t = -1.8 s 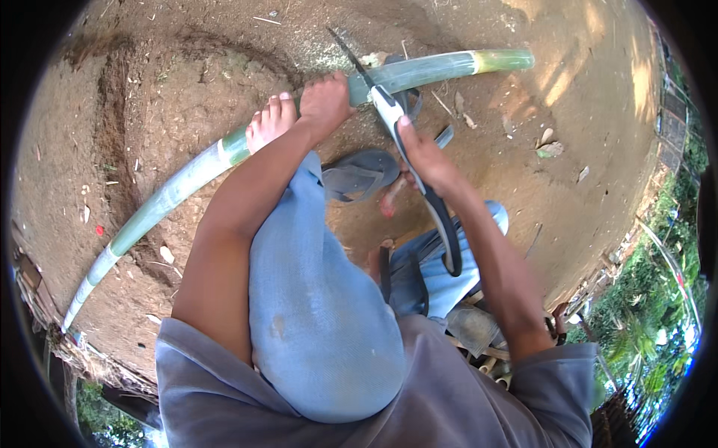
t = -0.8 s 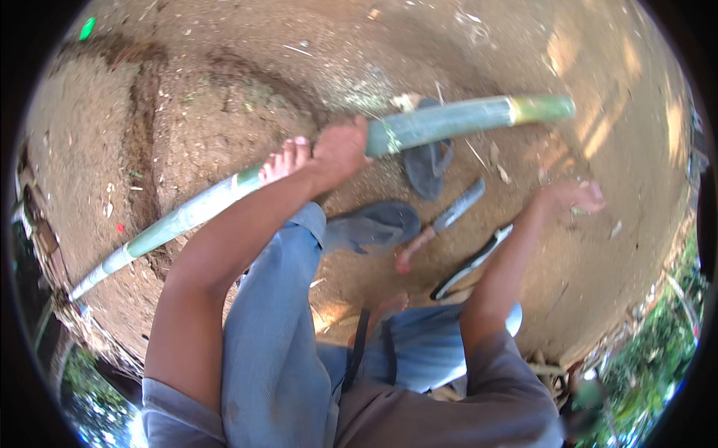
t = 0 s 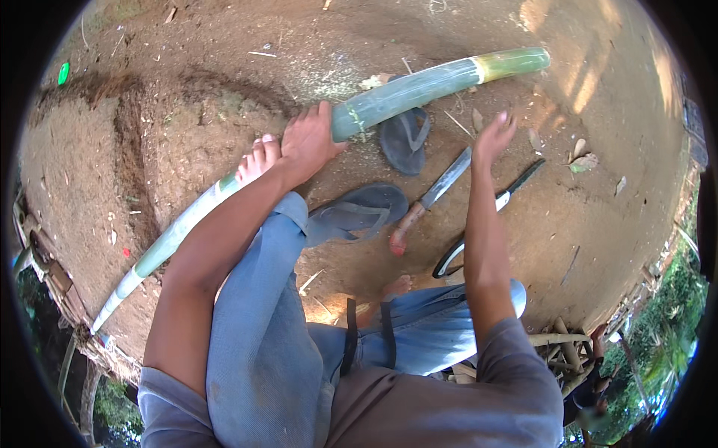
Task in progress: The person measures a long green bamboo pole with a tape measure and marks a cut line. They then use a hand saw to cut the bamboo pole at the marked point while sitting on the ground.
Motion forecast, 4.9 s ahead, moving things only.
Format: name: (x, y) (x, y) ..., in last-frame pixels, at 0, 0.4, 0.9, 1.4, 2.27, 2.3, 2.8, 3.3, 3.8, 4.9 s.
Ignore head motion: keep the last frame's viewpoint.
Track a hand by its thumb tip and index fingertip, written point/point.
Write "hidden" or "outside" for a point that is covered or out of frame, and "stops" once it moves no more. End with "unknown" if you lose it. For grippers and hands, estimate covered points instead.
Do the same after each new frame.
hand saw with black and white handle: (501, 200) (499, 207) (493, 202) (549, 191) (403, 217) (403, 218) (402, 190) (385, 165) (397, 192) (422, 181)
long green bamboo pole: (222, 190) (203, 234) (211, 219) (223, 214) (212, 211) (211, 210) (212, 208) (217, 206) (212, 201) (213, 214)
left hand: (343, 141)/(326, 114) (343, 149)/(342, 125) (348, 150)/(344, 122) (351, 147)/(336, 115) (349, 144)/(335, 119) (349, 145)/(334, 122) (348, 145)/(335, 121) (343, 143)/(335, 120) (348, 146)/(336, 122) (345, 140)/(330, 112)
right hand: (496, 112)/(513, 114) (481, 202)/(490, 203) (469, 222)/(487, 228) (536, 186)/(518, 186) (411, 232)/(414, 232) (409, 232)/(413, 232) (417, 211)/(409, 221) (395, 186)/(400, 196) (402, 205)/(405, 212) (435, 208)/(422, 201)

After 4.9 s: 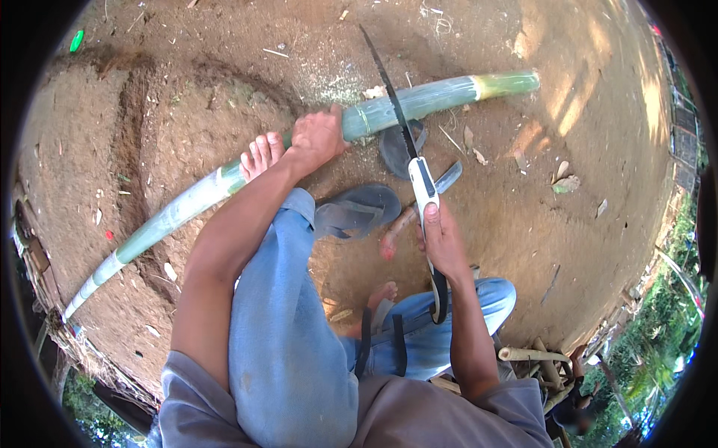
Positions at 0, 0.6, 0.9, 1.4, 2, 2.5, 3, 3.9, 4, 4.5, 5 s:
hand saw with black and white handle: (421, 176) (395, 176) (396, 186) (397, 177) (494, 209) stops
long green bamboo pole: (224, 180) (222, 164) (221, 161) (224, 158) (221, 162) (205, 158) (210, 161) (558, 257) stops
short green bamboo section: hidden hidden hidden hidden hidden (448, 101) (516, 144) (562, 216) (553, 211) (544, 183) (533, 181)
left hand: (344, 143)/(333, 115) (341, 137)/(330, 111) (337, 137)/(328, 111) (338, 134)/(327, 112) (340, 136)/(326, 110) (344, 138)/(329, 112) (339, 136)/(323, 108) (463, 147)/(467, 114) (490, 193)/(498, 156) (549, 185)/(530, 190) (553, 172)/(535, 187)
right hand: (430, 205)/(416, 201) (404, 199)/(399, 205) (401, 204)/(399, 210) (404, 195)/(401, 200) (494, 207)/(500, 222) (470, 79)/(462, 86) (550, 133)/(540, 132) (563, 208)/(563, 204) (567, 215)/(558, 200) (570, 220)/(553, 193) (555, 207)/(539, 188)

